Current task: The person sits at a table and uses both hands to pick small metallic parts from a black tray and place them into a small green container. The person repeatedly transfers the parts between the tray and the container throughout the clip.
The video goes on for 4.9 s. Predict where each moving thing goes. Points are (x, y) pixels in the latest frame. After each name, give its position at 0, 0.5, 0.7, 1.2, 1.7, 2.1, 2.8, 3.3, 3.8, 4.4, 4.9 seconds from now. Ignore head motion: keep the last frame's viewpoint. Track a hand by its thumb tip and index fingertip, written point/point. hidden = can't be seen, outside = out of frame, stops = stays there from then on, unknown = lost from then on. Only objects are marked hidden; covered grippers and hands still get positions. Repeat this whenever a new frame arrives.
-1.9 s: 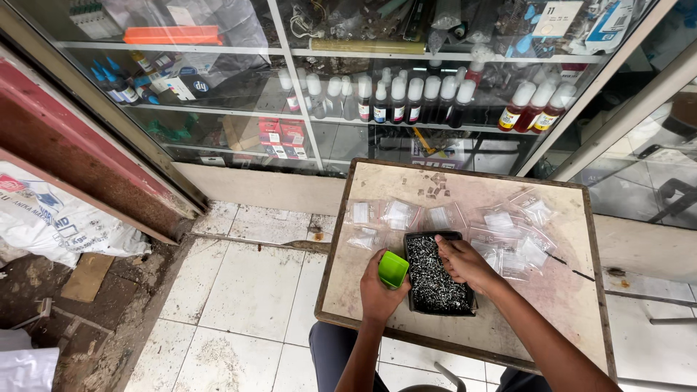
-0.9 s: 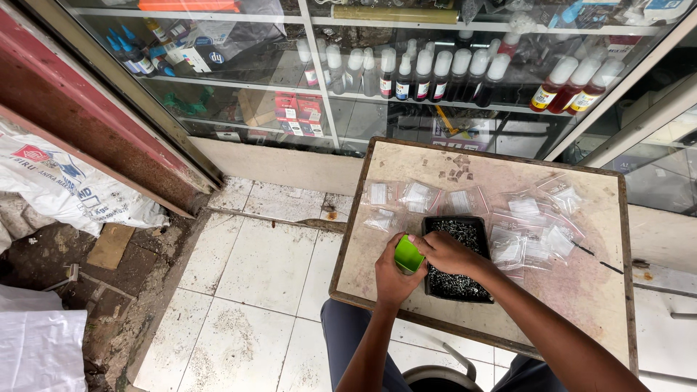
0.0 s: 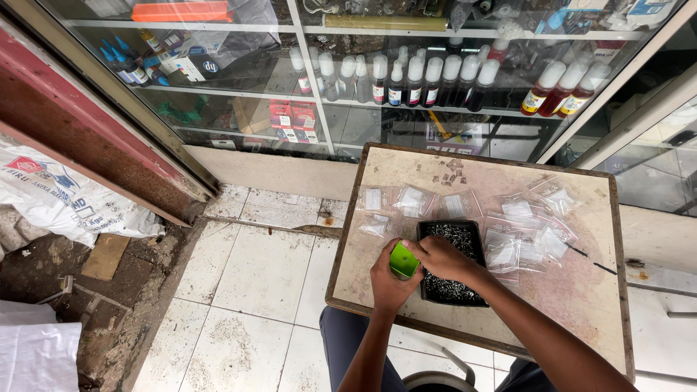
right hand: (406, 240)/(428, 265) (416, 240)/(424, 247) (408, 242)/(413, 250) (409, 245)/(399, 249) (411, 244)/(401, 252) (410, 241)/(404, 251) (409, 241)/(402, 253) (409, 241)/(406, 253) (415, 242)/(411, 246) (412, 248)/(403, 255) (414, 246)/(406, 250)

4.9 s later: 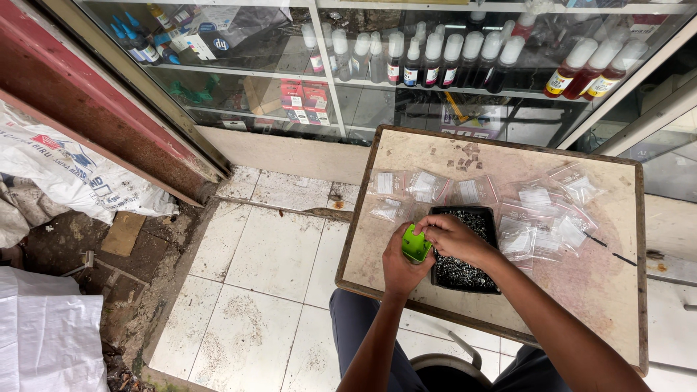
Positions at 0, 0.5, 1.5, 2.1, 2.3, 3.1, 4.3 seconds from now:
left hand: (430, 251)/(410, 223) (430, 251)/(410, 222) (433, 251)/(411, 223) (433, 252)/(411, 223) (431, 251)/(411, 223) (398, 237)/(400, 224) (419, 214)/(428, 222)
right hand: (426, 231)/(418, 235) (423, 230)/(411, 238) (420, 232)/(419, 242) (420, 236)/(418, 244) (420, 232)/(419, 243) (414, 217)/(415, 233) (441, 209)/(434, 224)

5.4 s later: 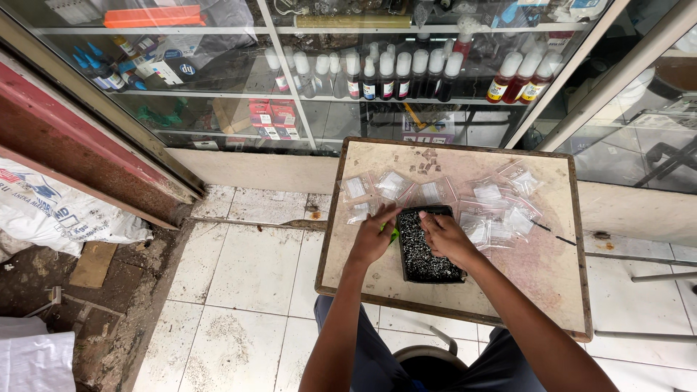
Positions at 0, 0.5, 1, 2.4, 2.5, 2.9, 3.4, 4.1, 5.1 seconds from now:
small green container: (392, 233) (392, 233) (392, 233) (392, 233) (392, 233) (392, 233) (392, 233) (383, 235) (379, 241)
left hand: (393, 220)/(404, 205) (354, 207)/(365, 195) (378, 219)/(398, 211) (381, 213)/(393, 212) (380, 215)/(393, 213) (384, 221)/(390, 212) (386, 226)/(390, 212) (372, 235)/(379, 223) (372, 241)/(381, 229)
right hand: (422, 211)/(423, 232) (422, 211)/(426, 234) (394, 224)/(397, 239) (429, 227)/(427, 241) (430, 230)/(427, 244) (432, 230)/(428, 245) (435, 223)/(438, 246) (392, 222)/(404, 241) (390, 226)/(386, 228)

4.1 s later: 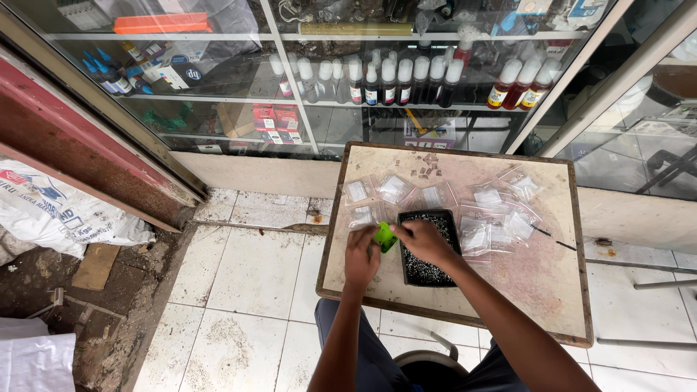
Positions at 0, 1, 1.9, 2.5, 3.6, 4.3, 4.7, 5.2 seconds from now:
right hand: (394, 225)/(406, 244) (392, 229)/(388, 231) (382, 229)/(380, 230) (390, 219)/(388, 224) (382, 228)/(380, 237) (384, 232)/(383, 228) (381, 230)/(385, 228) (377, 231)/(391, 233)

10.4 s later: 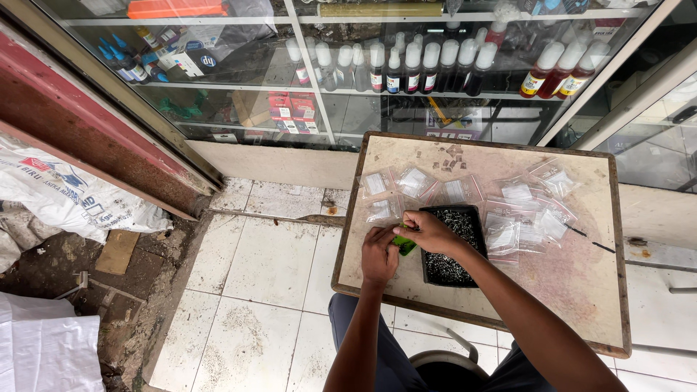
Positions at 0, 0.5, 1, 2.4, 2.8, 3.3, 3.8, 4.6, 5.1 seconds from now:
right hand: (394, 229)/(413, 228) (411, 227)/(411, 220) (407, 232)/(403, 226) (400, 232)/(404, 226) (411, 227)/(407, 221) (404, 224)/(402, 221) (411, 228)/(406, 221) (406, 234)/(401, 230) (396, 233)/(401, 234)

